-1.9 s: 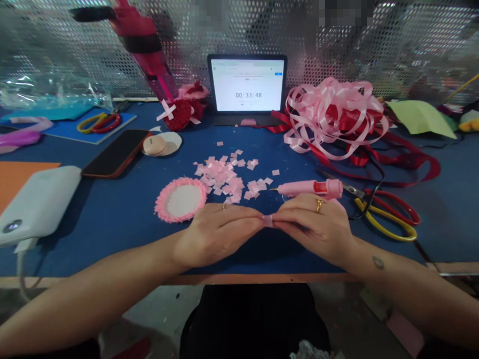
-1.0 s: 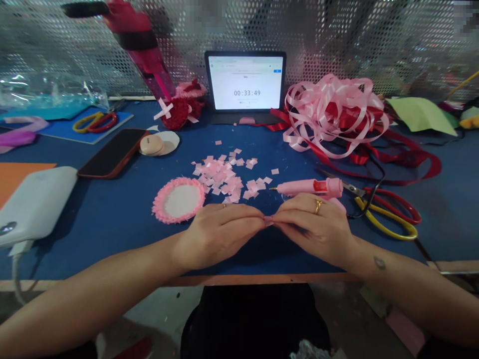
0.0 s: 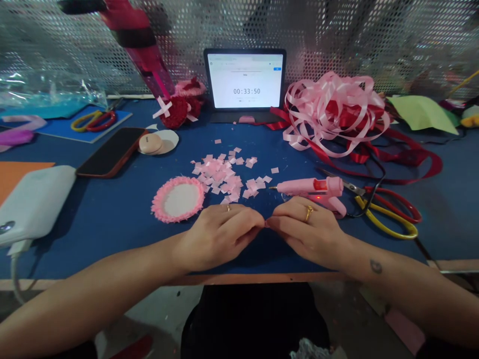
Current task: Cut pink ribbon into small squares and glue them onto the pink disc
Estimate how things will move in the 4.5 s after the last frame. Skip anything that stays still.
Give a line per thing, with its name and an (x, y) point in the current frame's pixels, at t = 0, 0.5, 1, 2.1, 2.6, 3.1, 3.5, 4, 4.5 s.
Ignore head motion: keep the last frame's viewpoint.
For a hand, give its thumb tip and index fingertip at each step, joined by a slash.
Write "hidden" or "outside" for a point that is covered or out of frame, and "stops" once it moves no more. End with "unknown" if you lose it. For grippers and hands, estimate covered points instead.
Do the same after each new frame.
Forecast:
left hand: (258, 223)/(262, 230) (255, 223)/(264, 228) (252, 223)/(267, 220) (256, 219)/(260, 214) (257, 221)/(256, 230) (258, 224)/(258, 231) (259, 228)/(256, 241) stops
right hand: (279, 223)/(269, 227) (274, 226)/(264, 228) (267, 225)/(260, 229) (272, 217)/(268, 226) (272, 220)/(266, 225) (273, 221)/(269, 229) (272, 229)/(272, 239) stops

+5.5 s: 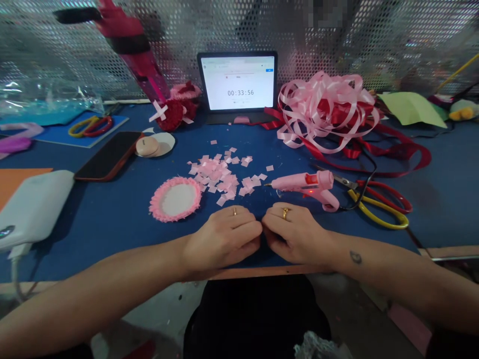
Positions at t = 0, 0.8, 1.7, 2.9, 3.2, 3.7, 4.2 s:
pink hot glue gun: (306, 182) (306, 182) (306, 182) (313, 171) (330, 154) stops
left hand: (260, 230)/(251, 244) (243, 210)/(249, 215) (238, 190)/(242, 187) (254, 210)/(257, 211) (278, 251)/(288, 228) (277, 267)/(285, 229) (298, 222)/(297, 225)
right hand: (269, 228)/(270, 239) (272, 219)/(268, 222) (333, 194)/(329, 203) (306, 189)/(305, 183) (312, 174)/(316, 178) (311, 174)/(308, 170) (311, 173)/(313, 175)

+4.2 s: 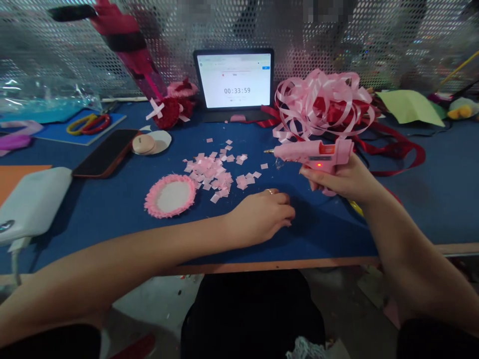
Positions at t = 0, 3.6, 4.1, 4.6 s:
pink hot glue gun: (317, 154) hidden hidden (293, 183)
left hand: (289, 220)/(288, 223) (245, 229)/(248, 224) stops

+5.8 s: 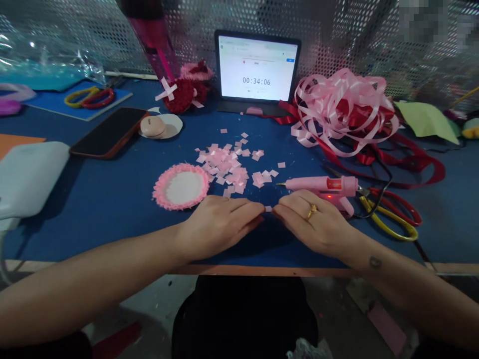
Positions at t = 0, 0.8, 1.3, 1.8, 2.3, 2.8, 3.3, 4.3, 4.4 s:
small pink ribbon square: (269, 209) (270, 215) (271, 219) (271, 219) stops
left hand: (259, 216)/(260, 215) (262, 222)/(266, 221) (260, 223)/(269, 224) (262, 223)/(267, 223) (263, 224)/(268, 224) stops
right hand: (282, 214)/(276, 211) (287, 220)/(281, 219) (280, 219)/(274, 218) (280, 221)/(275, 220) (279, 219)/(274, 220) (278, 221)/(276, 225) stops

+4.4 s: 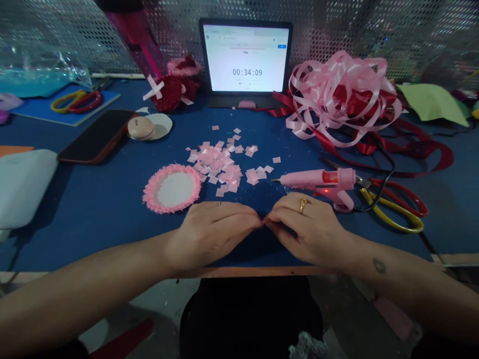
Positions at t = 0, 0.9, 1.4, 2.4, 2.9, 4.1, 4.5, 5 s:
left hand: (256, 224)/(262, 227) (254, 219)/(259, 227) (251, 220)/(258, 228) (250, 219)/(259, 226) (251, 218)/(257, 224) (254, 221)/(248, 235) (257, 224)/(245, 240) (254, 222)/(250, 233)

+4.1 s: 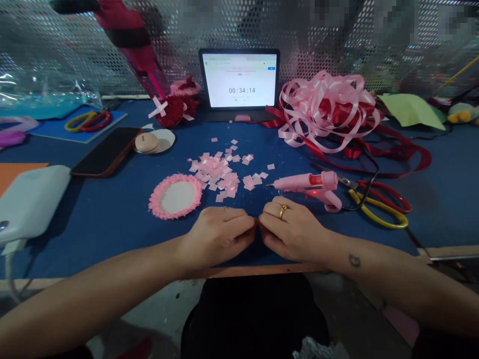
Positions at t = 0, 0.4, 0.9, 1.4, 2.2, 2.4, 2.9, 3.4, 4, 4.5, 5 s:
small pink ribbon square: hidden hidden hidden hidden hidden hidden hidden hidden (257, 219) (239, 219) (222, 220)
left hand: (250, 222)/(246, 236) (253, 225)/(243, 241) (251, 223)/(248, 234) (252, 227)/(245, 243) (253, 227)/(248, 241) (254, 230)/(250, 240) (255, 235)/(248, 246) (255, 228)/(252, 238) (249, 218)/(255, 220) (205, 188)/(211, 197) (231, 190)/(233, 192)
right hand: (263, 224)/(264, 232) (261, 227)/(262, 233) (264, 225)/(263, 230) (265, 228)/(263, 235) (266, 229)/(264, 235) (267, 231)/(264, 234) (266, 231)/(266, 237) (268, 228)/(268, 235) (265, 224)/(268, 230) (271, 224)/(276, 232) (280, 221)/(286, 228)

